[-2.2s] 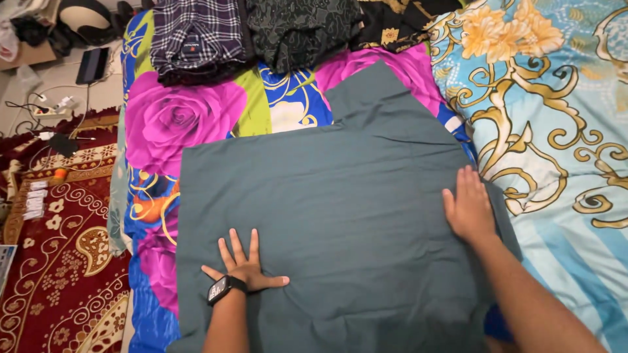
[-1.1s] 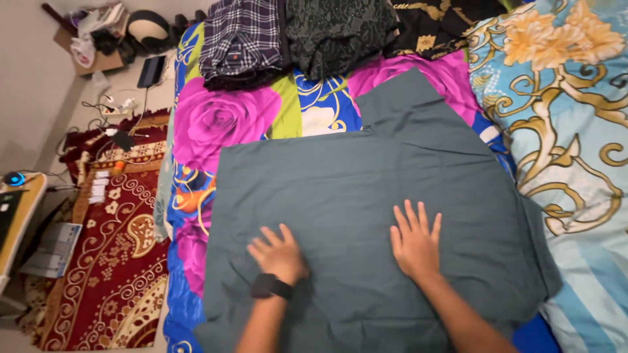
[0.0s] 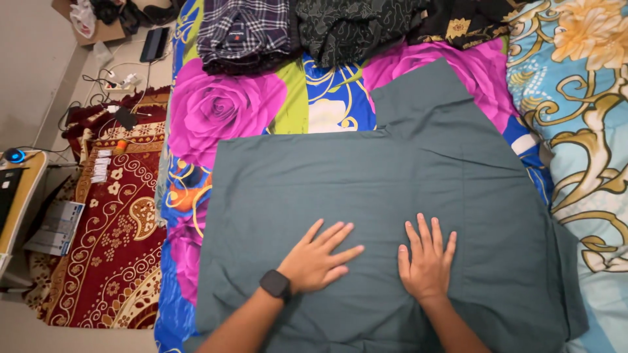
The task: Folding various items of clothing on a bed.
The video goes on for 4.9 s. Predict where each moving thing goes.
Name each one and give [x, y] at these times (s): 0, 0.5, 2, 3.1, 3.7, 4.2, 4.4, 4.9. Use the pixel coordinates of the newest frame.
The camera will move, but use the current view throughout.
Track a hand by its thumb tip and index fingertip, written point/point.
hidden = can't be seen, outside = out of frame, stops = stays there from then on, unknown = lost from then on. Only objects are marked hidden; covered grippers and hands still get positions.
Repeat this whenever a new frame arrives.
left hand: [338, 260]/[345, 230] [259, 237]/[251, 209] [343, 141]/[345, 123] [339, 139]/[345, 122] [348, 151]/[342, 127] [339, 160]/[333, 133] [335, 164]/[325, 141] [327, 221]/[322, 195]
right hand: [402, 248]/[409, 224] [374, 238]/[386, 218] [362, 140]/[356, 124] [473, 134]/[461, 129] [375, 170]/[381, 146] [377, 172]/[381, 147] [376, 173]/[381, 149] [356, 211]/[357, 183]

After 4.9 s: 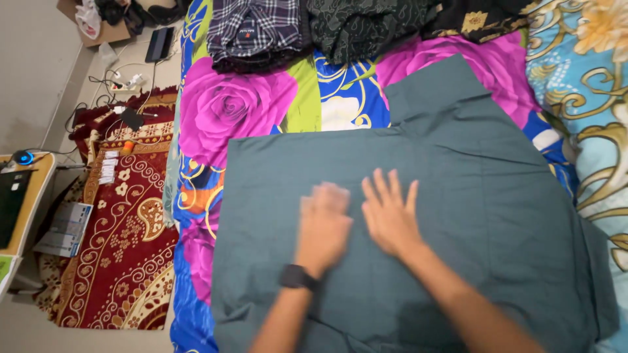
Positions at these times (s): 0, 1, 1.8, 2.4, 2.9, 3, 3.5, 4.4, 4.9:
dark teal short-sleeved shirt: [404, 233] [404, 233] [404, 233] [404, 233] [396, 236] [398, 246] [408, 264] [403, 271] [403, 271]
left hand: [342, 221]/[336, 194] [297, 290]/[269, 234] [274, 162]/[256, 150] [270, 142]/[258, 126] [230, 175]/[235, 169] [224, 194]/[231, 187] [246, 252]/[248, 230] [441, 230]/[440, 206] [444, 230]/[441, 196]
right hand: [371, 211]/[371, 182] [486, 268]/[506, 213] [479, 171]/[497, 143] [484, 116]/[508, 98] [524, 114]/[531, 115] [532, 143]/[537, 142] [513, 200]/[520, 190] [480, 215]/[487, 188] [453, 211]/[465, 180]

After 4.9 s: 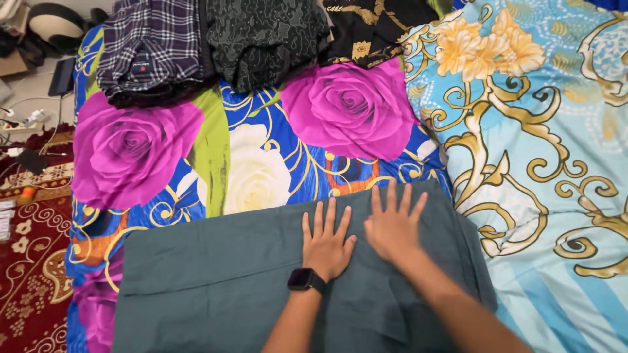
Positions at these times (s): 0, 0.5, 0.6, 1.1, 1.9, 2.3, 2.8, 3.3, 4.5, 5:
left hand: [355, 237]/[348, 206] [356, 238]/[349, 205] [356, 239]/[348, 204] [356, 238]/[347, 203] [226, 248]/[214, 222] [212, 243]/[194, 229] [177, 252]/[160, 232] [187, 237]/[181, 222] [156, 235]/[151, 233] [147, 231]/[133, 235]
right hand: [362, 218]/[367, 188] [402, 194]/[410, 168] [390, 190]/[408, 167] [379, 217]/[400, 191] [386, 224]/[398, 203] stops

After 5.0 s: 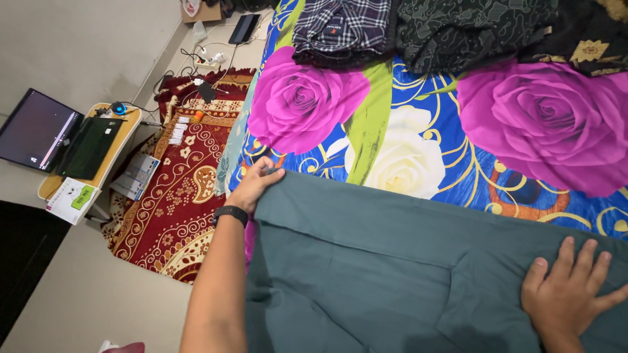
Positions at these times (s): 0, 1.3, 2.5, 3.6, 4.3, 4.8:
left hand: [283, 172]/[272, 171] [362, 230]/[363, 200] [332, 186]/[312, 158] [312, 195]/[301, 171] [328, 206]/[320, 178] [323, 206]/[317, 178]
right hand: [542, 264]/[569, 250] [540, 265]/[566, 250] [540, 259]/[568, 244] [540, 260]/[568, 242] [464, 235]/[484, 216] [333, 218]/[338, 189]

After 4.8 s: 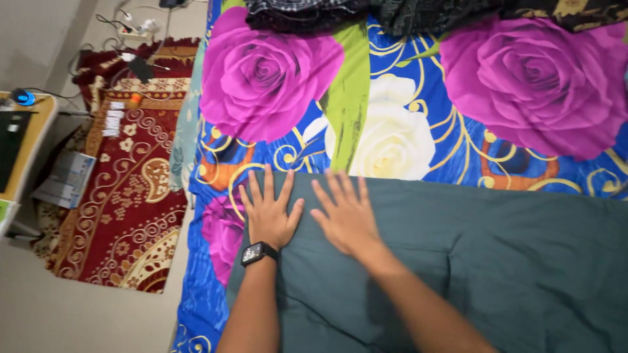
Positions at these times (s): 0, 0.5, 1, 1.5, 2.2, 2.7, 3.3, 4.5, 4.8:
dark teal short-sleeved shirt: [427, 277] [427, 277] [427, 277] [427, 277] [427, 277] [427, 277] [427, 277] [453, 320] [457, 323]
left hand: [301, 200]/[291, 170] [300, 199]/[289, 169] [295, 200]/[286, 170] [297, 199]/[287, 169] [297, 198]/[287, 169] [401, 217]/[406, 184] outside/[518, 330] outside/[561, 338] [591, 340]/[567, 327]
right hand: [314, 213]/[317, 180] [492, 215]/[496, 187] [501, 210]/[538, 187] [565, 217]/[598, 185] [557, 224]/[595, 192] [509, 228]/[531, 192] [516, 238]/[537, 205] outside outside/[626, 313]

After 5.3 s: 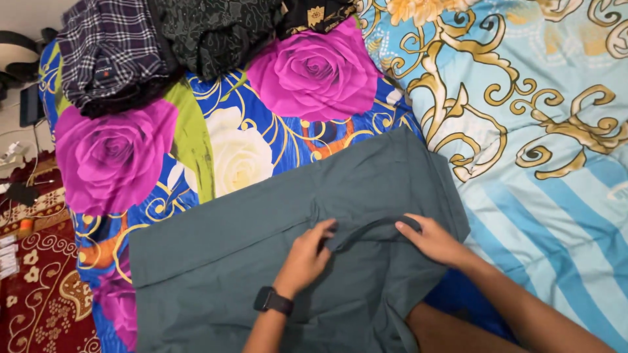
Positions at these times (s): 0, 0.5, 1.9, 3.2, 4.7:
dark teal short-sleeved shirt: [299, 257] [294, 243] [295, 239] [295, 239] [307, 235]
left hand: [328, 249]/[333, 218] [325, 174]/[320, 155] [342, 220]/[330, 179] [350, 198]/[341, 168] [139, 220]/[142, 216]
right hand: [398, 225]/[397, 224] [396, 164]/[403, 171] [381, 218]/[380, 170] [371, 187]/[377, 152] [397, 142]/[393, 135]

